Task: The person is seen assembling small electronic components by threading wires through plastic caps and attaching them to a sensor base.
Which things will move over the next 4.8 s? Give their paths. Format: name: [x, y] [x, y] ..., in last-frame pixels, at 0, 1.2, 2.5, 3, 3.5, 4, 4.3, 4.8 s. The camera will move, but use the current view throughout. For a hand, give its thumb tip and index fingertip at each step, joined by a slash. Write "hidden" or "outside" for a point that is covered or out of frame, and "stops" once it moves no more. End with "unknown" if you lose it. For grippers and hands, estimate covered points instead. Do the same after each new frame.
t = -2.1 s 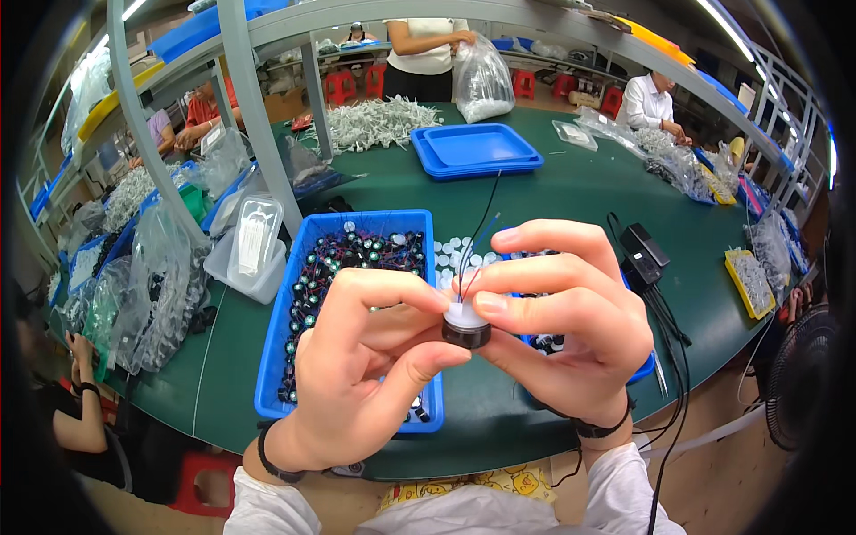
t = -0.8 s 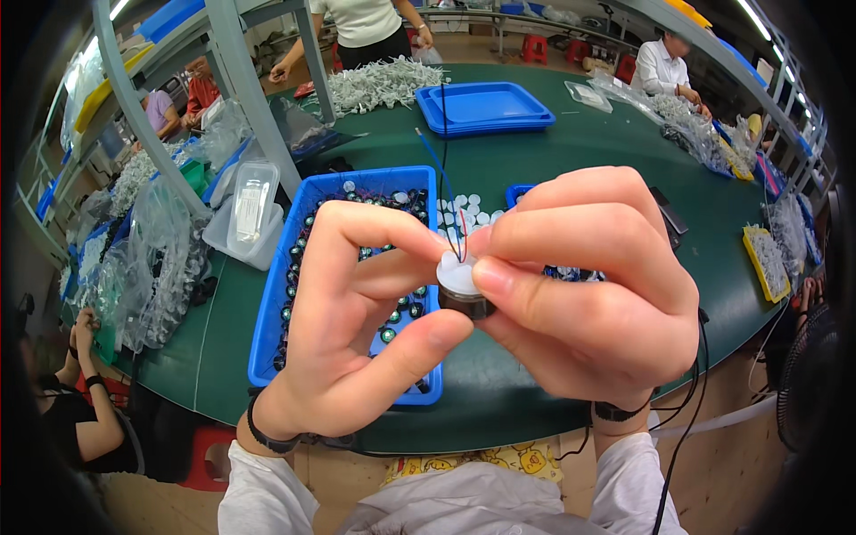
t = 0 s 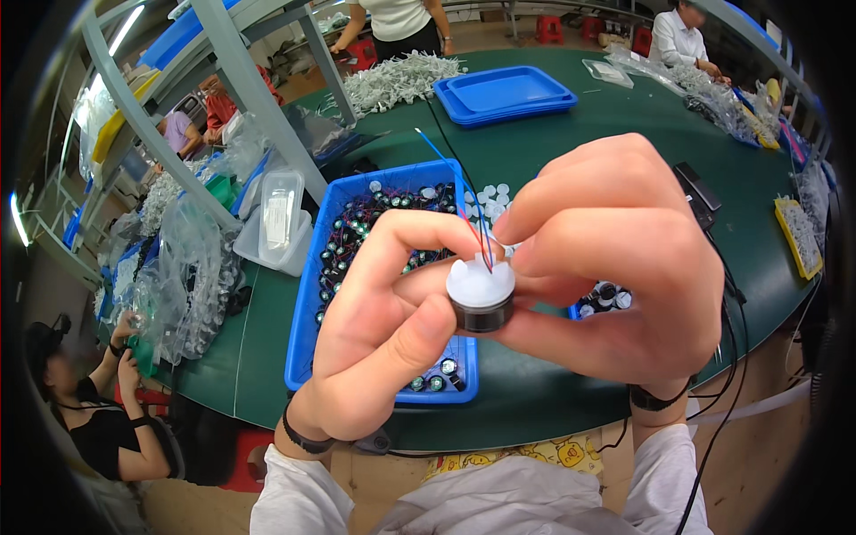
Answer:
black wired sensor with white cap: [480, 294] [470, 279] [466, 265] [454, 269] [431, 258] [469, 275] [497, 306] hidden
left hand: [445, 315]/[461, 225] [434, 305]/[459, 217] [433, 277]/[475, 203] [419, 277]/[463, 203] [471, 298]/[414, 220] [499, 310]/[451, 241] [512, 335]/[488, 274] [482, 348]/[484, 297]
right hand: [497, 294]/[513, 247] [484, 289]/[496, 249] [462, 298]/[476, 252] [462, 287]/[468, 251] [511, 258]/[487, 205] [507, 251]/[504, 220] [542, 287]/[542, 250] [534, 306]/[539, 277]

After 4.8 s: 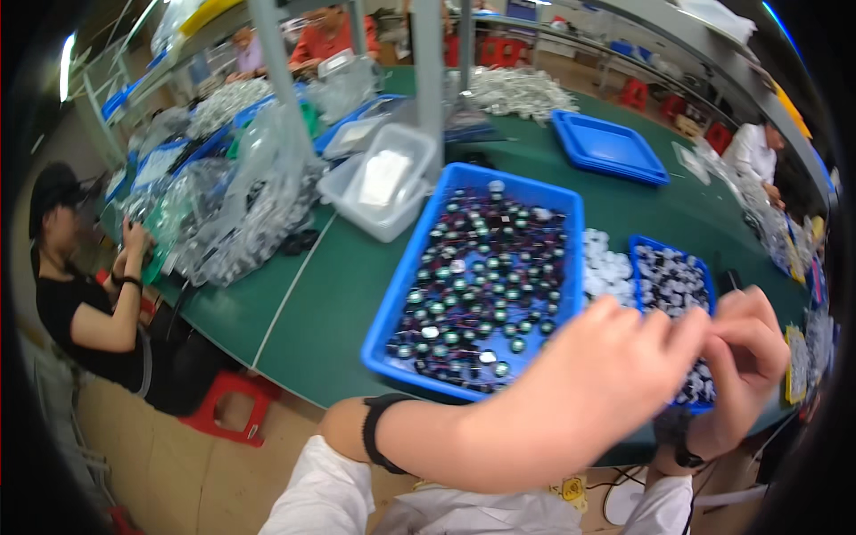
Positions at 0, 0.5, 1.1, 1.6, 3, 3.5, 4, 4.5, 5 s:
left hand: [650, 374]/[673, 336] [554, 400]/[568, 367] [552, 403]/[545, 395] [550, 408]/[555, 386] [545, 394]/[557, 382] [545, 398]/[558, 383] [543, 398]/[556, 388] stops
right hand: [694, 349]/[706, 331] [694, 333]/[702, 335] [681, 334]/[689, 343] [666, 317]/[673, 322] [533, 251]/[548, 226] [532, 220]/[545, 198] [507, 161]/[504, 163] [508, 190]/[505, 177] [507, 202]/[496, 190]

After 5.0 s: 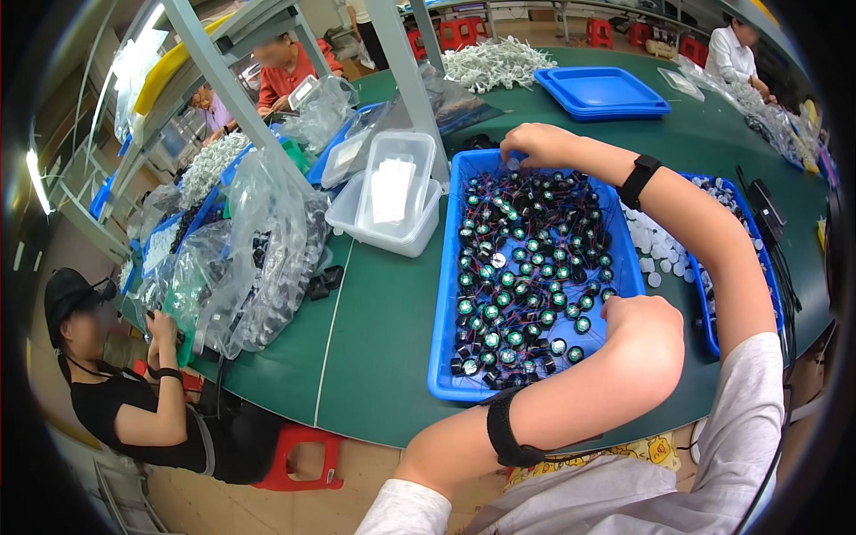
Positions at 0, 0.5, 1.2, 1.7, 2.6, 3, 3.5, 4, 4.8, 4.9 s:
black sensor base with wires: hidden hidden [641, 315] [712, 266] [719, 207] [725, 216] [747, 219] [755, 234] [738, 260] [740, 260]
round white plastic cap: [512, 163] [616, 163] hidden hidden hidden hidden hidden hidden hidden hidden
left hand: [629, 369]/[639, 355] [632, 351]/[636, 338] [618, 325]/[633, 315] [690, 234]/[693, 218] [717, 174]/[681, 127] [726, 200]/[710, 162] [739, 216]/[732, 181] [743, 226]/[741, 179] [733, 247]/[746, 245] [736, 253]/[739, 275]
right hand: [525, 168]/[509, 160] [624, 168]/[606, 156] [658, 227]/[655, 216] [727, 209]/[713, 187] [728, 202]/[710, 199] [737, 199]/[717, 196] [766, 199]/[746, 199] [777, 201]/[757, 200] [775, 215]/[747, 225] [774, 213]/[745, 228]

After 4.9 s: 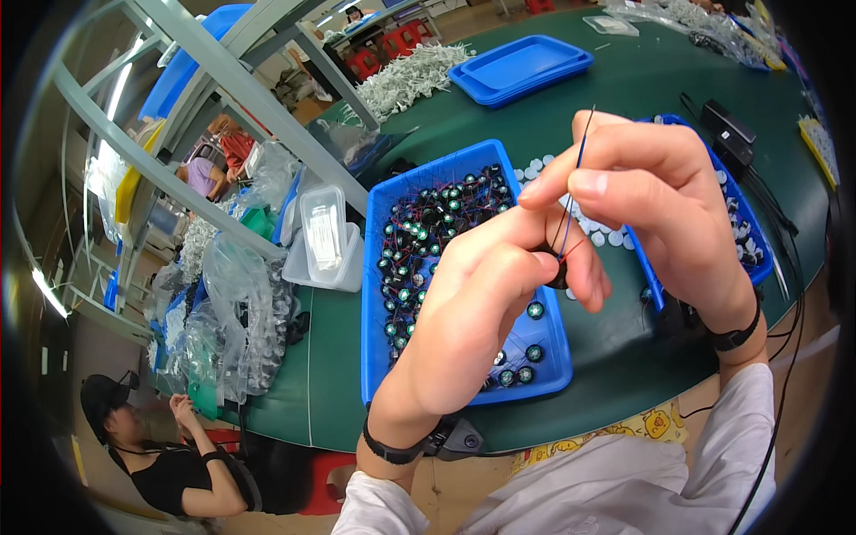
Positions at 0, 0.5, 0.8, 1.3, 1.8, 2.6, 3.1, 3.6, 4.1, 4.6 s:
black sensor base with wires: [552, 270] [551, 288] [547, 279] [616, 281] [646, 310] hidden hidden [576, 273] [576, 278] [629, 292]
round white plastic cap: hidden hidden hidden hidden hidden hidden hidden [594, 188] [602, 214] [536, 228]
left hand: [544, 261]/[585, 278] [546, 291]/[593, 287] [537, 243]/[591, 258] [595, 218]/[626, 284] [637, 291]/[644, 277] [615, 249]/[629, 227] [591, 212]/[622, 201] [570, 221]/[600, 208] [580, 238]/[598, 222] [482, 183]/[509, 228]
right hand: [607, 184]/[554, 224] [624, 166]/[574, 194] [629, 182]/[585, 203] [697, 165]/[675, 196] [692, 157]/[680, 203] [664, 120]/[617, 95] [622, 138]/[555, 69] [619, 158]/[570, 150] [607, 181]/[584, 185] [655, 189]/[646, 212]

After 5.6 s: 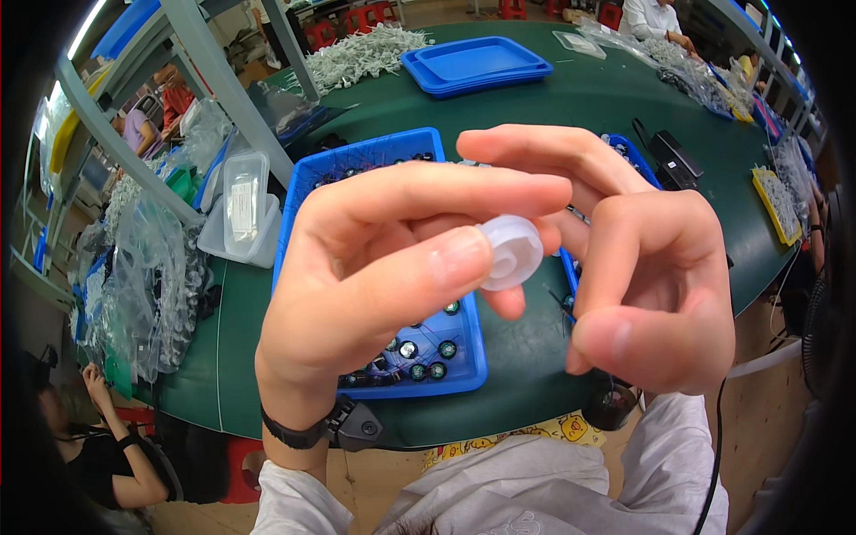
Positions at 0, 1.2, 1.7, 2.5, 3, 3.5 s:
black sensor base with wires: [610, 405] [591, 400] [578, 385] [572, 366] stops
left hand: [454, 243]/[520, 170] [472, 255]/[511, 232] [457, 207]/[499, 228] [443, 147]/[494, 219] [453, 160]/[495, 215] [451, 174]/[489, 220]
right hand: [596, 344]/[596, 343] [568, 325]/[570, 338] [551, 301]/[550, 320] [553, 292]/[555, 312] [550, 289]/[553, 311] [580, 322]/[568, 326]

